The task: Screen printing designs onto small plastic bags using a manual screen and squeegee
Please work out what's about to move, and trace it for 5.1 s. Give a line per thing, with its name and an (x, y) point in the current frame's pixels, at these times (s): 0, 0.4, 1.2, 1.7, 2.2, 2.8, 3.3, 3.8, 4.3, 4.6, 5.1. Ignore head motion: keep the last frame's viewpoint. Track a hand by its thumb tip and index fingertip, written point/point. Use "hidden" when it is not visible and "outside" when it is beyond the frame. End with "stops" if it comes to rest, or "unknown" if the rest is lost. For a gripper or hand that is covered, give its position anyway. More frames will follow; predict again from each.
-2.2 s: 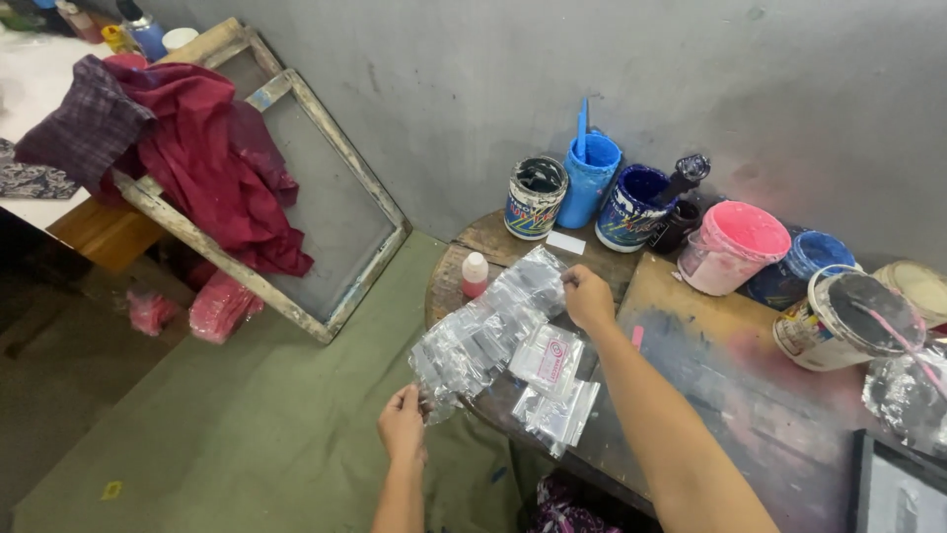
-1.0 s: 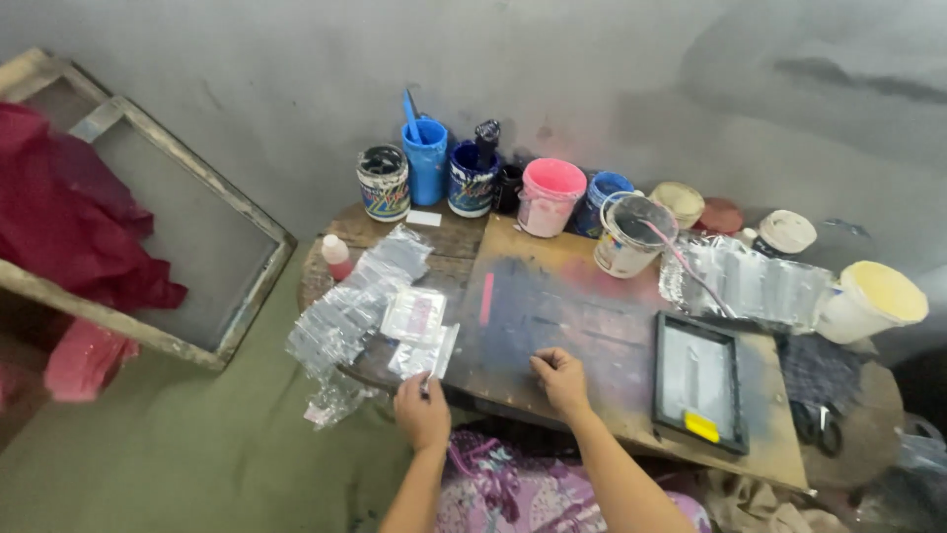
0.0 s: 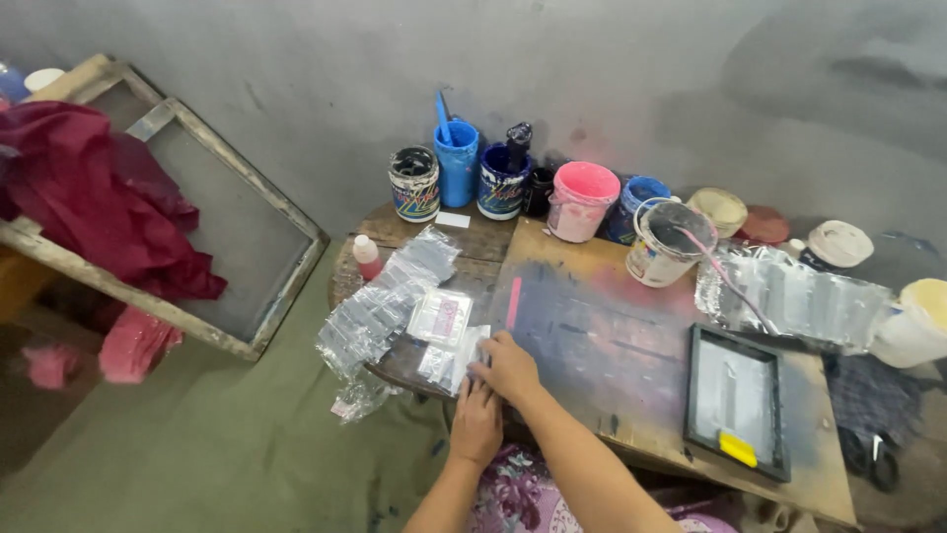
strip of clear plastic bags: (459, 360) (462, 352) (491, 348) (564, 361) (583, 366) (575, 375) (572, 370) (570, 379) (576, 374) (576, 366) (596, 341)
left hand: (496, 403)/(502, 376) (498, 397)/(486, 363) (513, 392)/(493, 355) (539, 389)/(535, 362) (566, 402)/(552, 370) (513, 350)/(510, 356) (436, 318)/(437, 313) (411, 355)/(417, 350) (504, 380)/(489, 357) (577, 429)/(563, 384) (579, 390)/(571, 353)
right hand: (471, 364)/(479, 350) (493, 349)/(499, 356) (529, 354)/(525, 355) (639, 374)/(635, 371) (649, 382)/(649, 385) (645, 377)/(641, 398) (649, 385)/(643, 395) (658, 389)/(652, 388) (656, 381)/(660, 370) (659, 377)/(682, 373) (608, 389)/(630, 360)

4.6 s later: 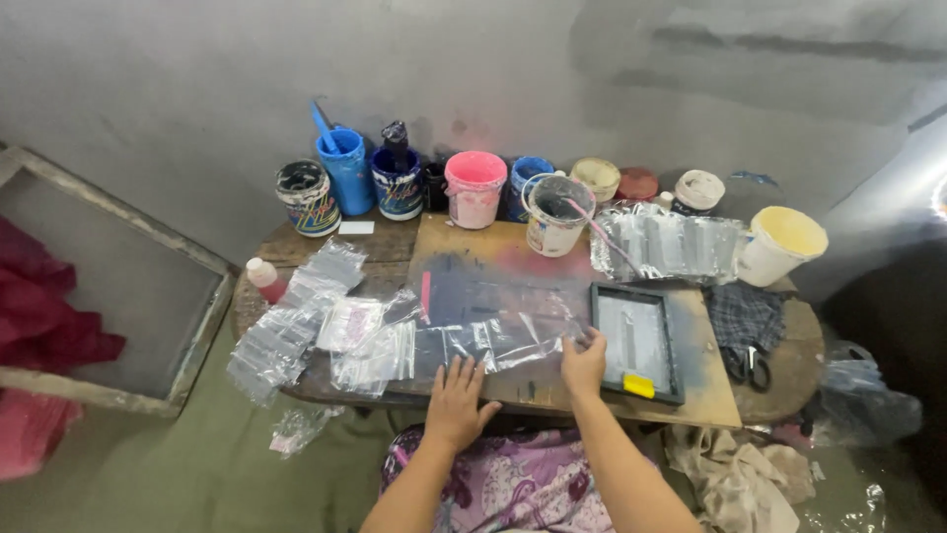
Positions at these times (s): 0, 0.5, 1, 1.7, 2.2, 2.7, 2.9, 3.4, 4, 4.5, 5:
strip of clear plastic bags: (490, 342) (505, 316) (509, 307) stops
left hand: (500, 401)/(482, 362) (498, 364)/(487, 332) (494, 358)/(478, 333) (495, 357)/(476, 321) (497, 357)/(476, 317) (496, 355)/(473, 319) (496, 353)/(470, 323) (496, 351)/(468, 321) (494, 349)/(468, 320) (490, 352)/(465, 323) (486, 353)/(464, 323)
right hand: (566, 336)/(587, 328) (525, 358)/(541, 327) (530, 348)/(559, 324) (533, 351)/(553, 334) (533, 347)/(557, 322) stops

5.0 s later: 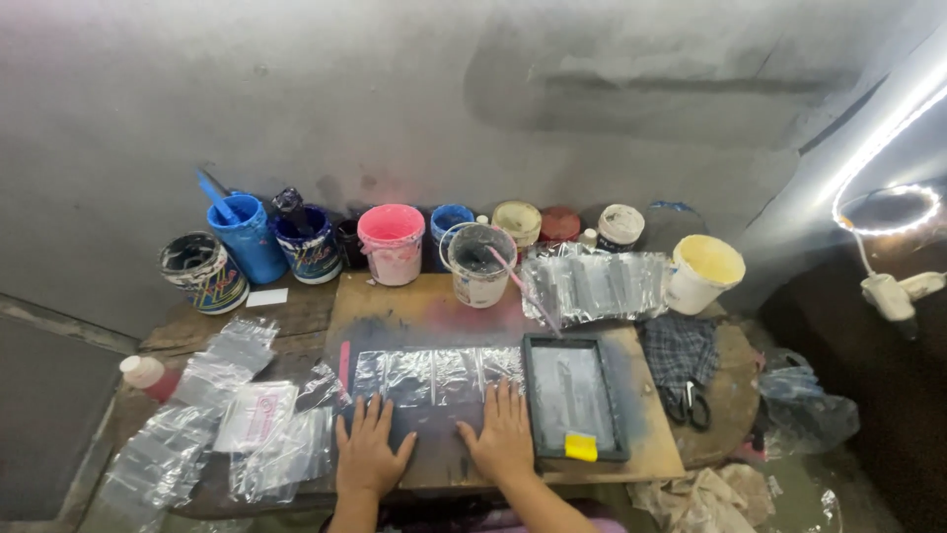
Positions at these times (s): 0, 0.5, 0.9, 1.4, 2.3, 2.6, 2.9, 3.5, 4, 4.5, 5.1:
small black-framed printing screen: (573, 397) (573, 397) (573, 397) (573, 397) (505, 368) (503, 367) (509, 366) stops
left hand: (414, 432)/(389, 398) (414, 433)/(388, 396) (414, 433)/(389, 397) (544, 471)/(520, 421) (472, 431)/(471, 401) (471, 429)/(465, 395) (477, 431)/(475, 397) (480, 433)/(476, 399) stops
right hand: (457, 421)/(492, 382) (459, 422)/(491, 384) (477, 438)/(476, 415) (626, 429)/(638, 420) (560, 414)/(556, 403) (551, 416)/(552, 399) (555, 422)/(559, 404) (556, 427)/(557, 415) stops

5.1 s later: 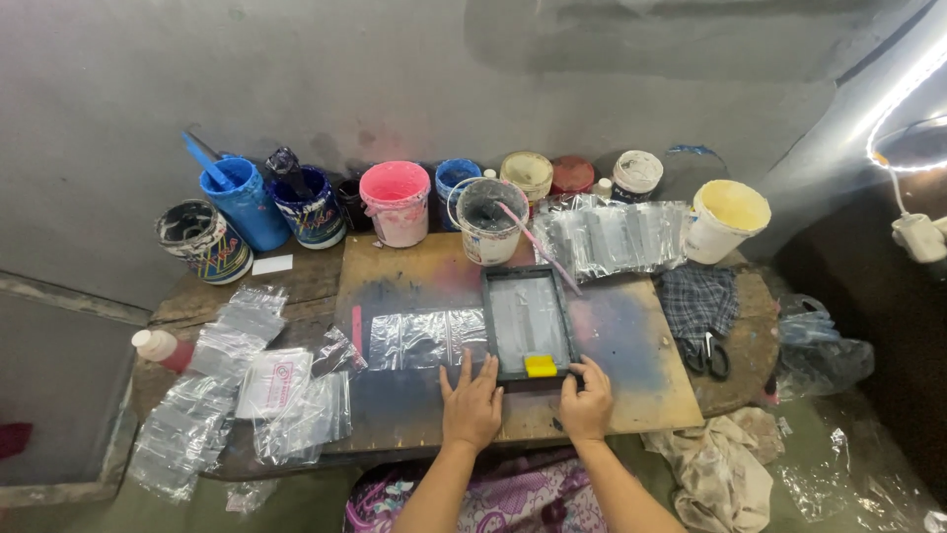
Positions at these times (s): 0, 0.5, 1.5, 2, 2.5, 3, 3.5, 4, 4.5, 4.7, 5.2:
left hand: (501, 388)/(496, 357) (501, 387)/(496, 357) (505, 384)/(491, 355) (508, 387)/(503, 360) (505, 384)/(503, 359) (503, 370)/(501, 367) (504, 374)/(493, 328) (504, 373)/(496, 327) (504, 374)/(492, 324) stops
right hand: (573, 378)/(569, 368) (572, 378)/(569, 367) (579, 376)/(577, 356) (577, 375)/(572, 356) (577, 377)/(570, 356) (577, 378)/(569, 360) (576, 379)/(570, 361) (575, 379)/(569, 362) (574, 379)/(569, 362) (575, 379)/(570, 362) (537, 389)/(541, 366)

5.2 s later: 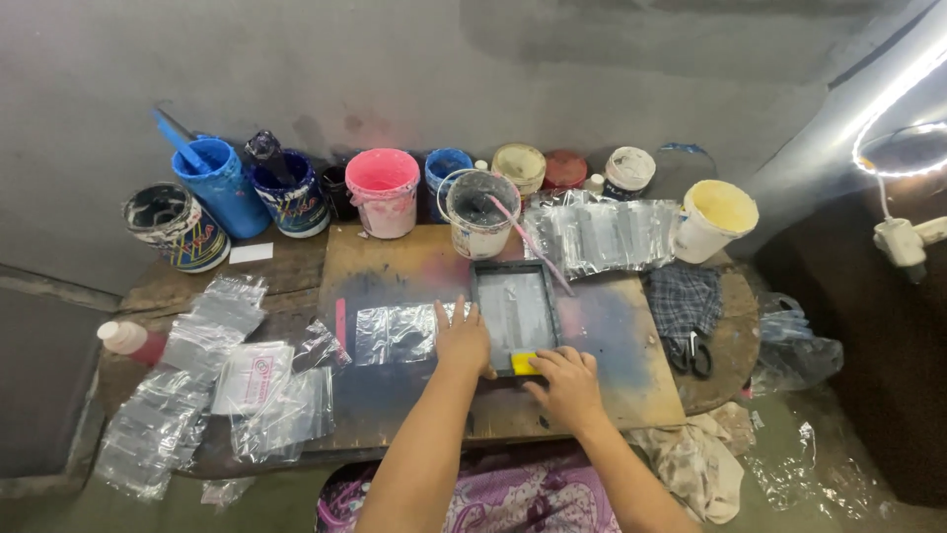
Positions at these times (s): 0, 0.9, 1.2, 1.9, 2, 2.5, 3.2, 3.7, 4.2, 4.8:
yellow squeegee: (525, 363) (541, 360) (528, 351) (516, 300) (513, 313) (549, 329) (520, 343) (512, 292) (522, 309) (527, 339)
left hand: (495, 378)/(481, 316) (497, 379)/(482, 320) (495, 378)/(481, 319) (483, 358)/(479, 316) (480, 355)/(480, 316) (490, 372)/(479, 319) (493, 381)/(478, 320) (480, 351)/(478, 316) stops
right hand: (525, 385)/(530, 362) (548, 359)/(549, 361) (534, 349)/(533, 343) (526, 304)/(523, 299) (528, 317)/(525, 317) (552, 341)/(560, 345) (522, 342)/(525, 346) (523, 295)/(525, 297) (533, 315)/(535, 315) (547, 343)/(535, 339)

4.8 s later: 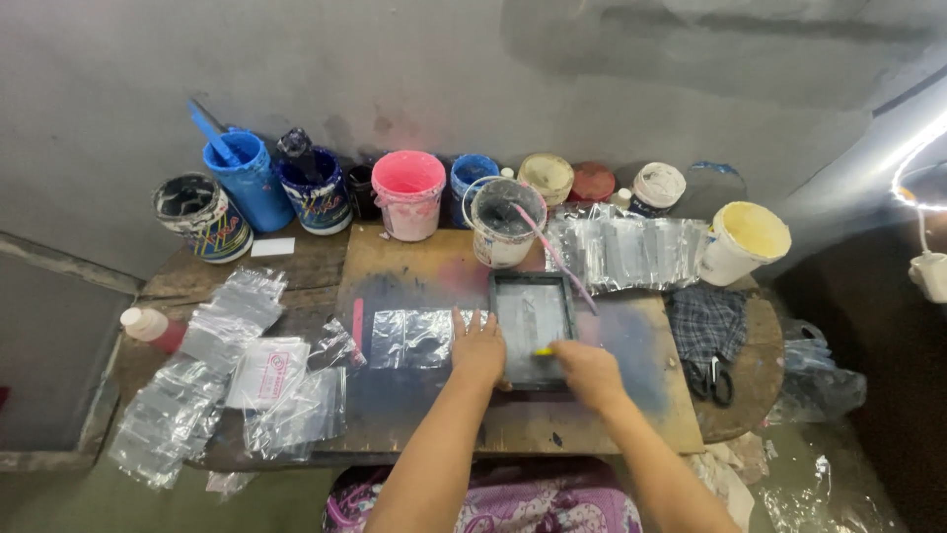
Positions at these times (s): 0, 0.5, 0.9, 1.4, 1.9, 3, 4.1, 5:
yellow squeegee: (545, 351) (533, 368) (525, 323) (540, 313) (533, 326) (547, 283) (530, 360) (548, 330)
left hand: (497, 358)/(500, 325) (498, 364)/(500, 324) (500, 367)/(499, 324) (501, 375)/(497, 323) (498, 361)/(498, 323) (505, 383)/(497, 325) (492, 350)/(499, 324) (488, 349)/(497, 326)
right hand: (564, 357)/(552, 351) (542, 367)/(537, 361) (532, 322)/(533, 316) (548, 314)/(547, 311) (537, 324)/(537, 315) (552, 292)/(558, 285) (542, 365)/(545, 367) (571, 331)/(567, 341)

